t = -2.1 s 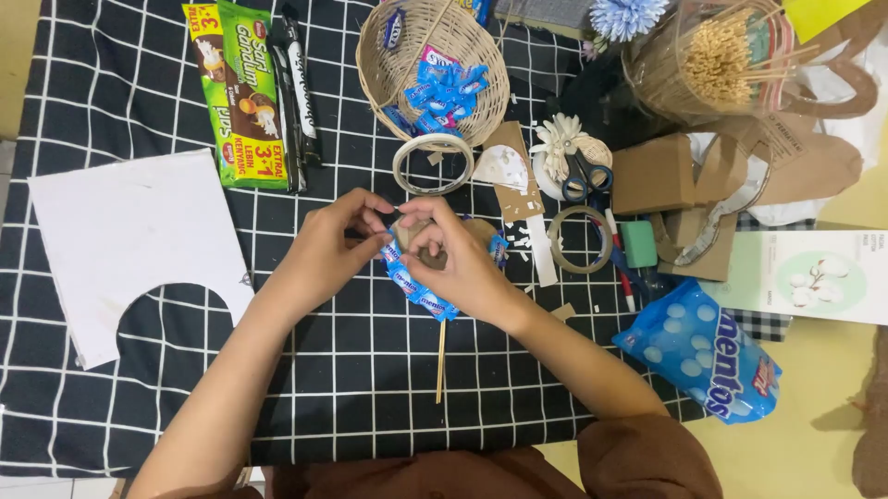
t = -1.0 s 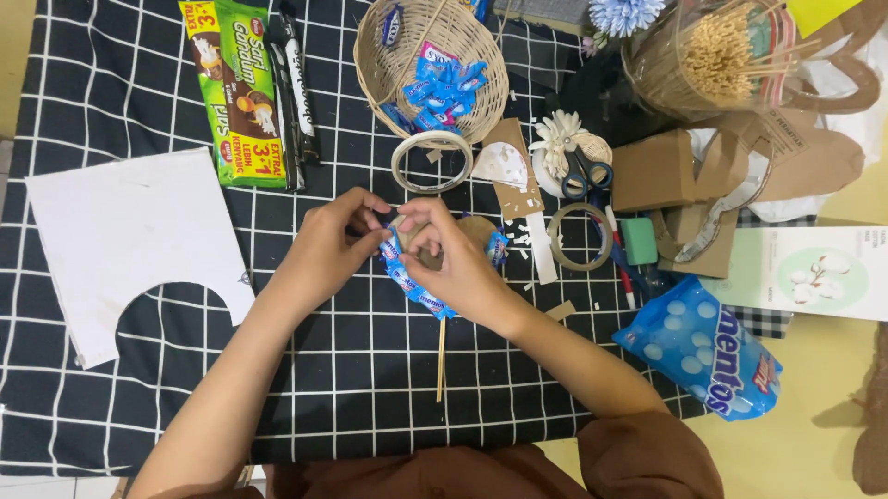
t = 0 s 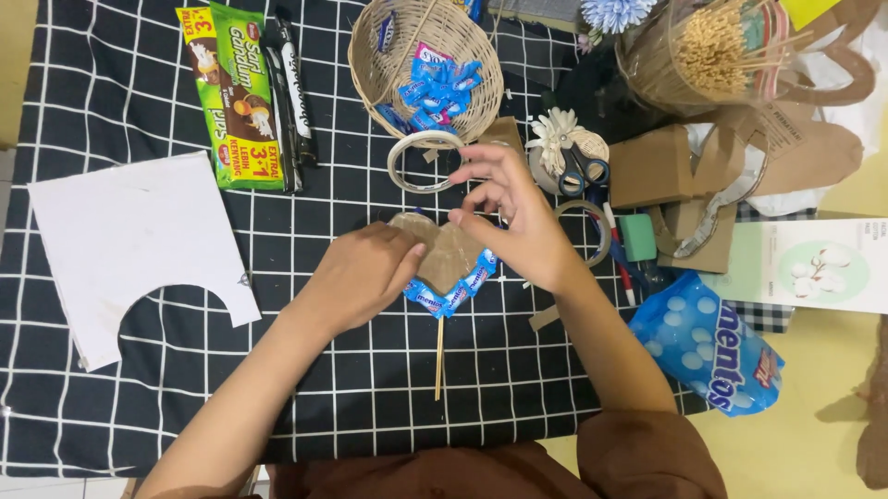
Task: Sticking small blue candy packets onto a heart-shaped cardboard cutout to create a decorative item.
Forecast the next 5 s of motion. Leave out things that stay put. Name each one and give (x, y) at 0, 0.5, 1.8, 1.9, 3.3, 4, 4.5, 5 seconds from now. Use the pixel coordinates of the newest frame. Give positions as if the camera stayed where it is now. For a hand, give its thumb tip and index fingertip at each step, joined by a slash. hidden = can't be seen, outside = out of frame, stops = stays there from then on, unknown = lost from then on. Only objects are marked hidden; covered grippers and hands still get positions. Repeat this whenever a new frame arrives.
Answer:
left hand: (428, 240)/(412, 257) (420, 243)/(407, 241) (403, 236)/(416, 181) (384, 226)/(403, 181) (422, 97)/(422, 82) (420, 96)/(428, 54) (411, 102)/(431, 79) (405, 107)/(448, 66)
right hand: (454, 219)/(464, 151) (515, 206)/(508, 170) (507, 284)/(482, 218) (530, 254)/(508, 212) (572, 203)/(561, 206) (556, 205)/(545, 206) stops

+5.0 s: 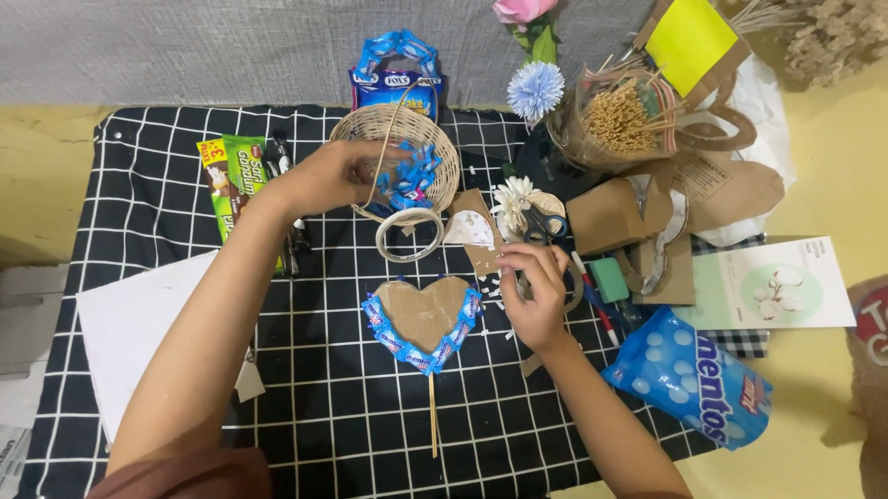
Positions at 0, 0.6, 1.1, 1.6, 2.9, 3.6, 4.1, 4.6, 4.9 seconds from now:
left hand: (369, 196)/(402, 160) (377, 197)/(387, 161) (374, 197)/(388, 165) (365, 180)/(369, 131) (428, 326)/(426, 299) (432, 328)/(428, 303) (428, 334)/(423, 312) (419, 324)/(406, 313) (419, 323)/(409, 312)
right hand: (504, 262)/(495, 263) (502, 264)/(493, 266) (501, 264)/(491, 267) (500, 262)/(491, 266) (484, 294)/(474, 286) (443, 318)/(451, 305) (433, 330)/(440, 328) (463, 302)/(449, 312) (453, 314)/(453, 295)

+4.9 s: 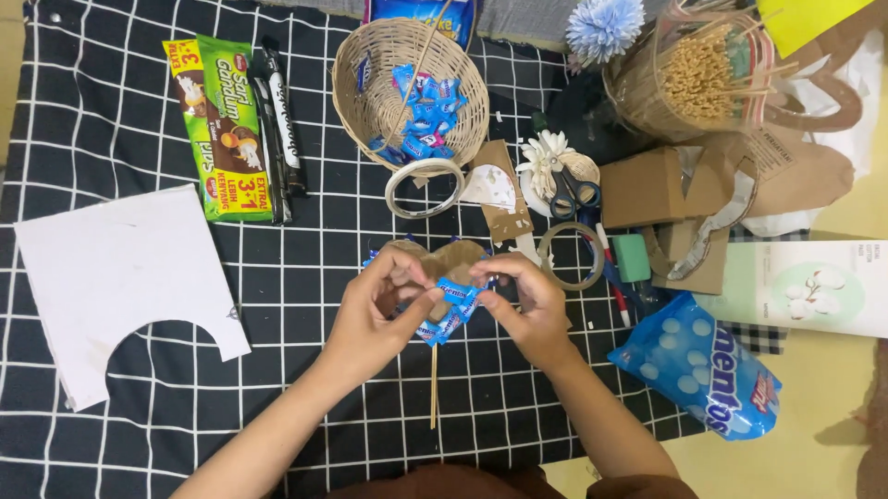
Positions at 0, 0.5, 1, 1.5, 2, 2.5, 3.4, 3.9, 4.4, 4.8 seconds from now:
black-handled scissors: (573, 193) (573, 193) (573, 193) (572, 196) (572, 192) (596, 197) (472, 235) (470, 230) (482, 209) (576, 180)
small blue candy packet: (458, 294) (450, 290) (438, 286) stops
left hand: (438, 296)/(427, 284) (434, 300)/(425, 267) (409, 210)/(416, 189) (402, 187)/(421, 170) (406, 202)/(416, 185) (403, 201)/(417, 178) (413, 210)/(426, 191) (416, 213)/(429, 193) (404, 208)/(431, 178) (404, 181)/(422, 158)
right hand: (476, 289)/(477, 267) (450, 299)/(457, 283) (446, 297)/(453, 295) (570, 211)/(566, 204) (561, 214)/(565, 211) (591, 219)/(623, 206) (475, 269)/(498, 234) (474, 261)/(490, 230) (489, 237)/(501, 220) (578, 209)/(585, 199)

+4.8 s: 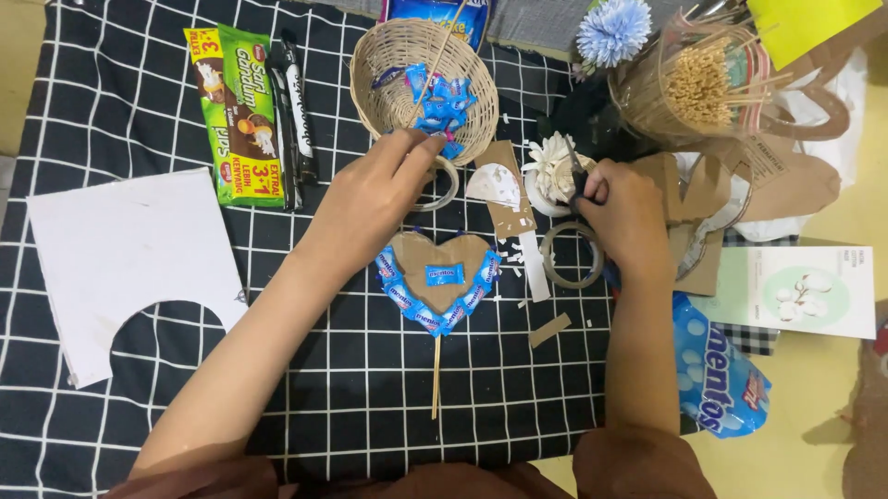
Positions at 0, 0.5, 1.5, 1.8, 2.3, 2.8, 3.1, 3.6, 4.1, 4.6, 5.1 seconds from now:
left hand: (420, 169)/(440, 146) (444, 269)/(463, 227) (435, 291)/(452, 239) (441, 290)/(451, 238) (441, 289)/(454, 237) (437, 283)/(454, 235) (450, 295)/(446, 231) (450, 287)/(439, 230) (442, 272)/(442, 287) (447, 277)/(450, 286) (448, 281)/(452, 288)
right hand: (581, 209)/(588, 200) (489, 245)/(497, 223) (466, 272)/(476, 254) (450, 281)/(464, 268) (447, 276)/(461, 266) (452, 277)/(461, 241) (460, 273)/(464, 234) (454, 277)/(455, 234) (473, 256)/(474, 224) (458, 276)/(462, 269) (460, 271)/(467, 267)

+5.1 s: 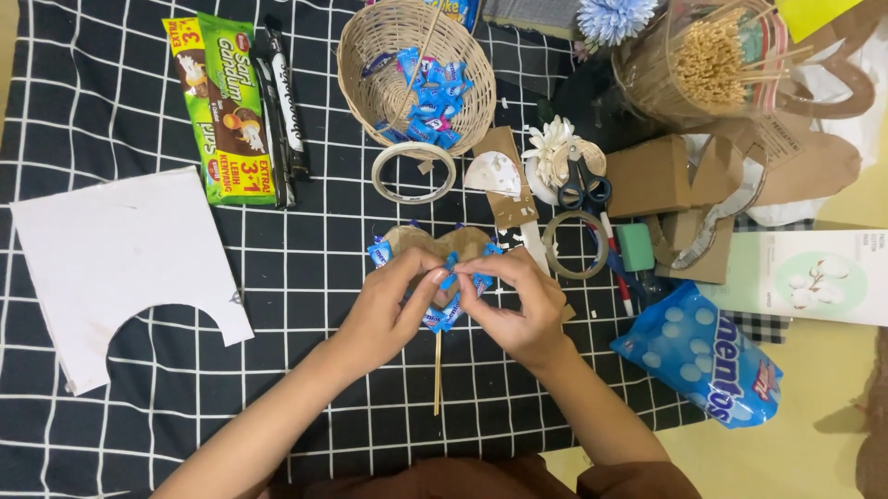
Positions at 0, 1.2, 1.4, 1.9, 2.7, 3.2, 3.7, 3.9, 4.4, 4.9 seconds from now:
small blue candy packet: (450, 270) (425, 267) (422, 265) (435, 272) (447, 283) (439, 274) (433, 291) stops
left hand: (445, 278)/(449, 285) (415, 249)/(423, 276) (413, 242)/(424, 268) (454, 292)/(435, 269) (454, 286)/(454, 272) (430, 265)/(426, 261) (417, 286)/(409, 284) (415, 286)/(409, 286) stops
right hand: (456, 268)/(463, 265) (555, 218)/(545, 190) (546, 226)/(544, 189) (534, 224)/(539, 203) (457, 274)/(474, 256) (453, 281)/(460, 257) (449, 294)/(440, 288) (446, 296)/(437, 293) (444, 297)/(436, 297) (445, 296)/(438, 300)

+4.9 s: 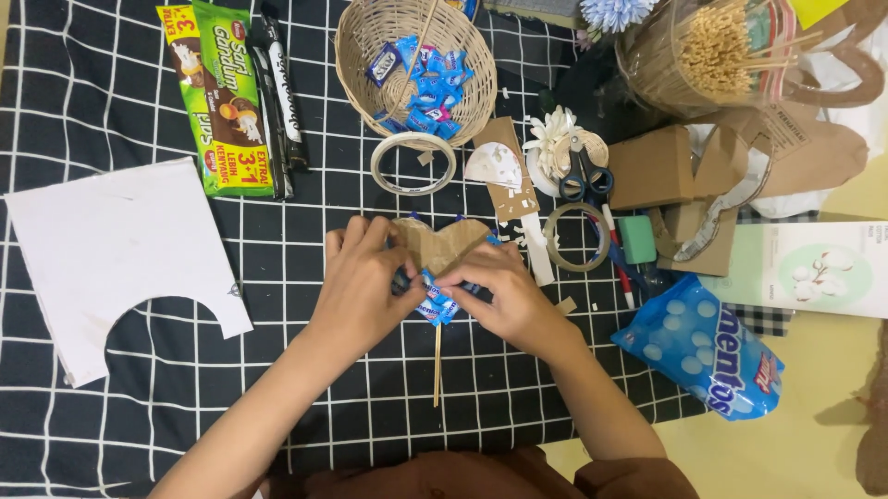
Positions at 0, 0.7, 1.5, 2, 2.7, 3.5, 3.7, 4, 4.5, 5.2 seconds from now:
small blue candy packet: hidden hidden (463, 79) (469, 96) (467, 97) (451, 98) (447, 93) (451, 105) (467, 183) (456, 163)
left hand: (412, 283)/(406, 284) (406, 245)/(418, 233) (393, 233)/(395, 226) (401, 239)/(402, 235) (404, 244)/(408, 240) (408, 246)/(411, 244) (406, 243)/(408, 244) (405, 143)/(387, 160) (451, 170)/(437, 196) (444, 163)/(428, 189)
right hand: (445, 289)/(438, 293) (476, 228)/(466, 218) (471, 95)/(460, 78) (469, 111)/(461, 93) (463, 107)/(468, 95) (444, 107)/(425, 84) (434, 104)/(423, 81) (447, 115)/(450, 85) (459, 194)/(462, 173) (469, 164)/(472, 147)

